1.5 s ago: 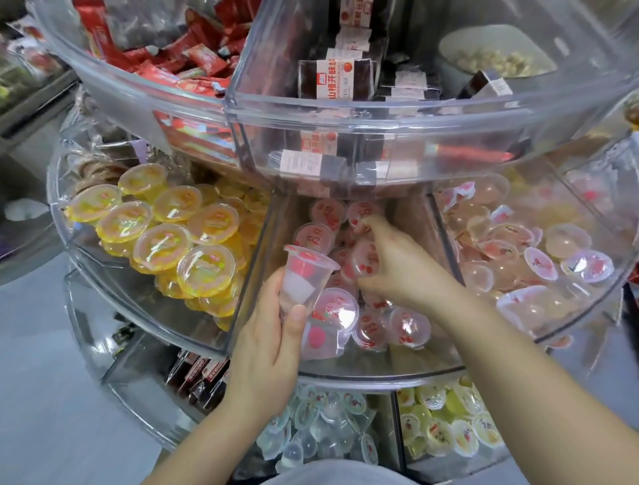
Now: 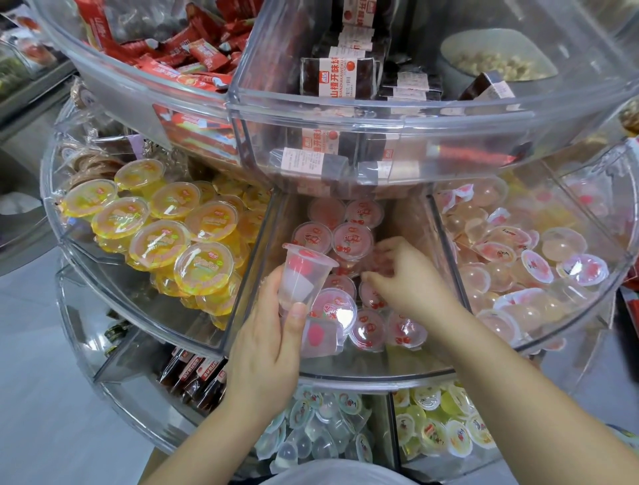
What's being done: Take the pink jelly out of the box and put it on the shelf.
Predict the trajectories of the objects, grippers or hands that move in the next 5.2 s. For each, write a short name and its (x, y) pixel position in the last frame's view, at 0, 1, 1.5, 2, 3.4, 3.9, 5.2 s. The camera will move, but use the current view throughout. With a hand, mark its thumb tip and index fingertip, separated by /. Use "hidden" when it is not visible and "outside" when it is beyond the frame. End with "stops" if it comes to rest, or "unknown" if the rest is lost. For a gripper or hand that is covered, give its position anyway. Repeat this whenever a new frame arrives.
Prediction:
pink jelly cup: (304, 275) (308, 254) (312, 257) (316, 259) (314, 304) (314, 279) (298, 273)
pink jelly cup: (375, 290) (382, 258) (380, 251) (383, 249) (390, 252) stops
pink jelly cup: (321, 336) (321, 336) (321, 336) (321, 336) (373, 304) (342, 283) (343, 275)
left hand: (300, 298)/(304, 264) (313, 275)/(306, 255) (321, 287)/(305, 254) (324, 286)/(310, 255) (318, 322)/(318, 267) (302, 297)/(313, 237) (310, 294)/(311, 286)
right hand: (361, 272)/(371, 247) (385, 283)/(379, 227) (405, 266)/(399, 228) (401, 272)/(393, 233) (365, 322)/(347, 268) (345, 306)/(343, 267) (348, 280)/(341, 289)

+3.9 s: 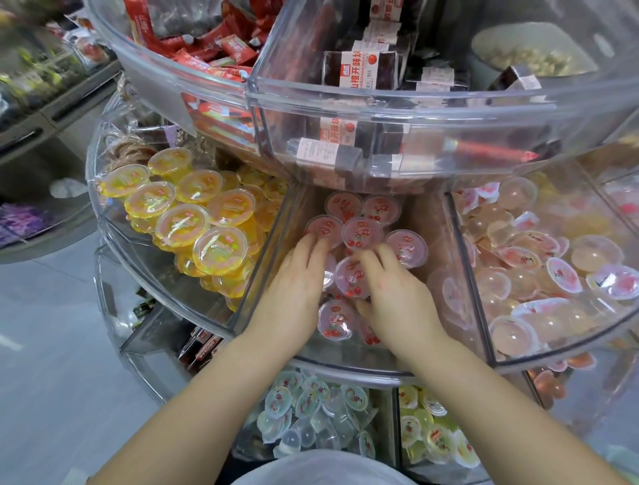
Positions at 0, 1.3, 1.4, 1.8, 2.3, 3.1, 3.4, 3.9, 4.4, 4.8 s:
pink jelly cup: (326, 270) (311, 262) stops
pink jelly cup: hidden hidden hidden hidden hidden hidden (231, 474) outside (120, 444) (351, 317)
pink jelly cup: hidden hidden hidden hidden hidden (242, 446) (230, 455) outside (126, 462) (467, 337)
left hand: (313, 287)/(327, 229) (320, 285)/(322, 277) (314, 288)/(314, 273) (248, 338)/(255, 321) outside (234, 478)/(230, 478) (233, 475)/(224, 480) outside (157, 465)/(110, 389) (393, 338)/(366, 274)
right hand: (354, 300)/(355, 261) (359, 274)/(351, 282) (367, 275)/(363, 280) (307, 318)/(299, 314) outside (248, 452)/(248, 432) (235, 461)/(233, 450) outside (179, 441)/(154, 395) (426, 337)/(435, 285)

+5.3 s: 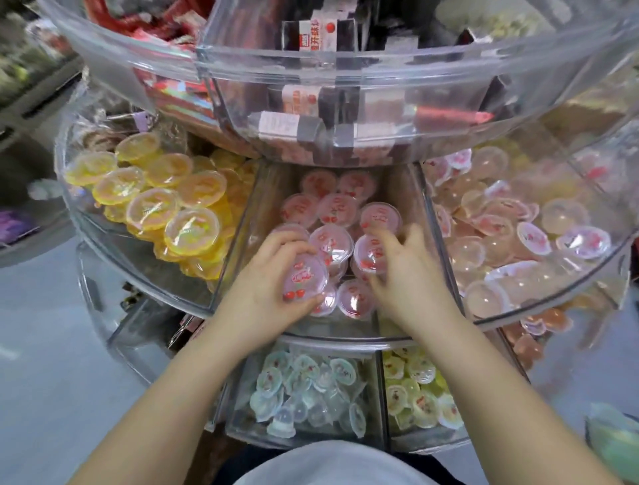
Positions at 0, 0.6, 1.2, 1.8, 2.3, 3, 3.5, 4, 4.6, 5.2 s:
pink jelly cup: (303, 278) (317, 287) (316, 287) (358, 293) (358, 301) (286, 279) (278, 287) (273, 275) (268, 278) (268, 278)
left hand: (318, 300)/(315, 255) (335, 304)/(334, 258) (334, 305)/(333, 259) (366, 301)/(389, 248) (366, 304)/(389, 243) (302, 302)/(295, 242) (276, 310)/(278, 258) (275, 298)/(280, 261) (154, 389)/(159, 373) outside
right hand: (374, 270)/(368, 220) (369, 274)/(367, 230) (387, 280)/(371, 232) (392, 216)/(375, 213) (388, 220)/(390, 227) (338, 257)/(318, 240) (291, 286)/(289, 283) (287, 286)/(272, 286) (192, 363)/(191, 354) (229, 472)/(226, 479)

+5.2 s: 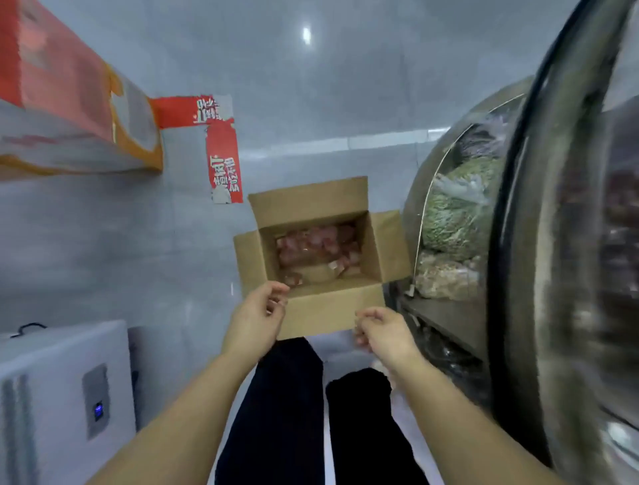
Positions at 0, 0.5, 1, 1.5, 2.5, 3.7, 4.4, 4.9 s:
left hand: (282, 300)/(294, 293) (298, 265)/(293, 260) (306, 260)/(300, 259) (294, 259)/(292, 262) (306, 267)/(307, 258) unknown
right hand: (360, 321)/(355, 323) (334, 266)/(324, 263) (325, 268)/(329, 260) (310, 269)/(317, 266) (336, 251)/(340, 254) unknown

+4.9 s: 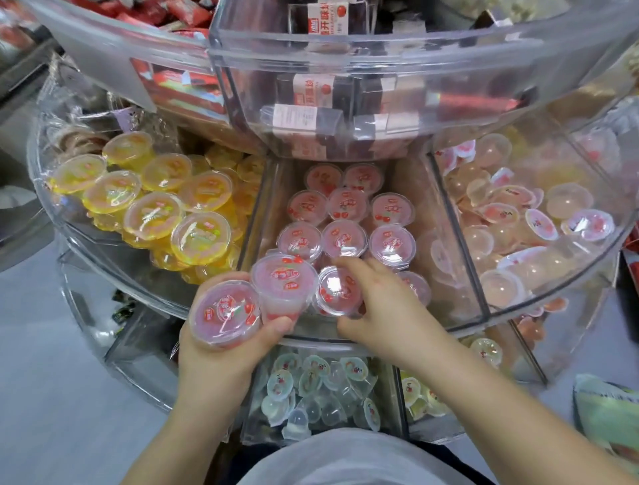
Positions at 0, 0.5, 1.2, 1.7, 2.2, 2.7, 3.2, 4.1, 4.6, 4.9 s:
pink jelly cup: (226, 313) (227, 308) (250, 303) (307, 270) (357, 274) (380, 274) (380, 284) stops
pink jelly cup: (284, 284) (279, 277) (305, 272) (438, 251) (435, 286) (445, 277) (431, 283) (430, 280) (432, 280) (442, 291)
left hand: (291, 326)/(255, 279) (287, 309)/(248, 270) (317, 310)/(275, 268) (365, 294)/(332, 239) (396, 303)/(380, 238) (380, 296)/(402, 246) (392, 320)/(393, 248) (401, 317)/(376, 261) (397, 314)/(379, 269) (277, 314)/(281, 303)
right hand: (338, 313)/(327, 252) (345, 303)/(322, 260) (342, 319)/(348, 234) (424, 280)/(412, 214) (416, 323)/(404, 272) (434, 296)/(412, 239) (424, 317)/(396, 247) (421, 306)/(419, 265) (426, 307)/(425, 268) (400, 295)/(389, 285)

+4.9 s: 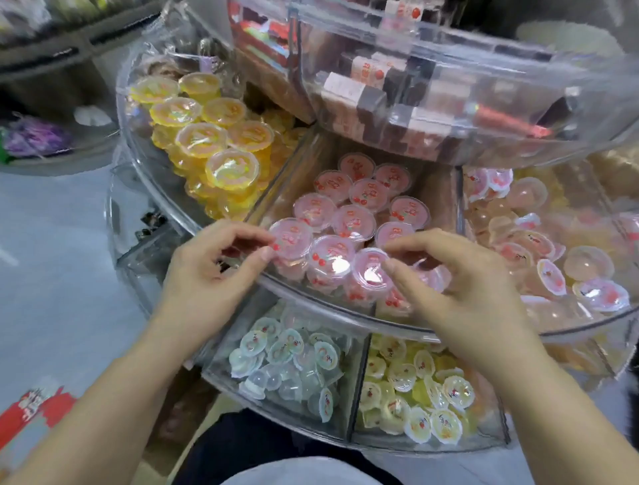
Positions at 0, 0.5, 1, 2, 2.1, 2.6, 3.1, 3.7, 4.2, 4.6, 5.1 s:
pink jelly cup: hidden hidden hidden (145, 429) (113, 428) (53, 331) (324, 251) (331, 185) (326, 192) (324, 183) (325, 183)
pink jelly cup: hidden hidden (187, 415) (171, 406) (144, 411) (124, 351) (453, 265) (388, 190) (371, 200) stops
left hand: (273, 251)/(279, 238) (28, 483)/(10, 472) (155, 442)/(154, 434) (142, 427)/(150, 425) (110, 423)/(116, 419) (89, 331)/(76, 295) (376, 293)/(350, 195) (339, 210)/(341, 158) (327, 212)/(342, 147) (320, 205)/(334, 170) (316, 207)/(320, 181)
right hand: (383, 265)/(376, 254) (96, 450)/(85, 451) (196, 406)/(200, 404) (167, 414)/(171, 399) (141, 423)/(140, 400) (115, 372)/(118, 307) (418, 290)/(443, 218) (373, 216)/(387, 161) (354, 226)/(372, 166) (354, 223)/(369, 174) (356, 222)/(376, 173)

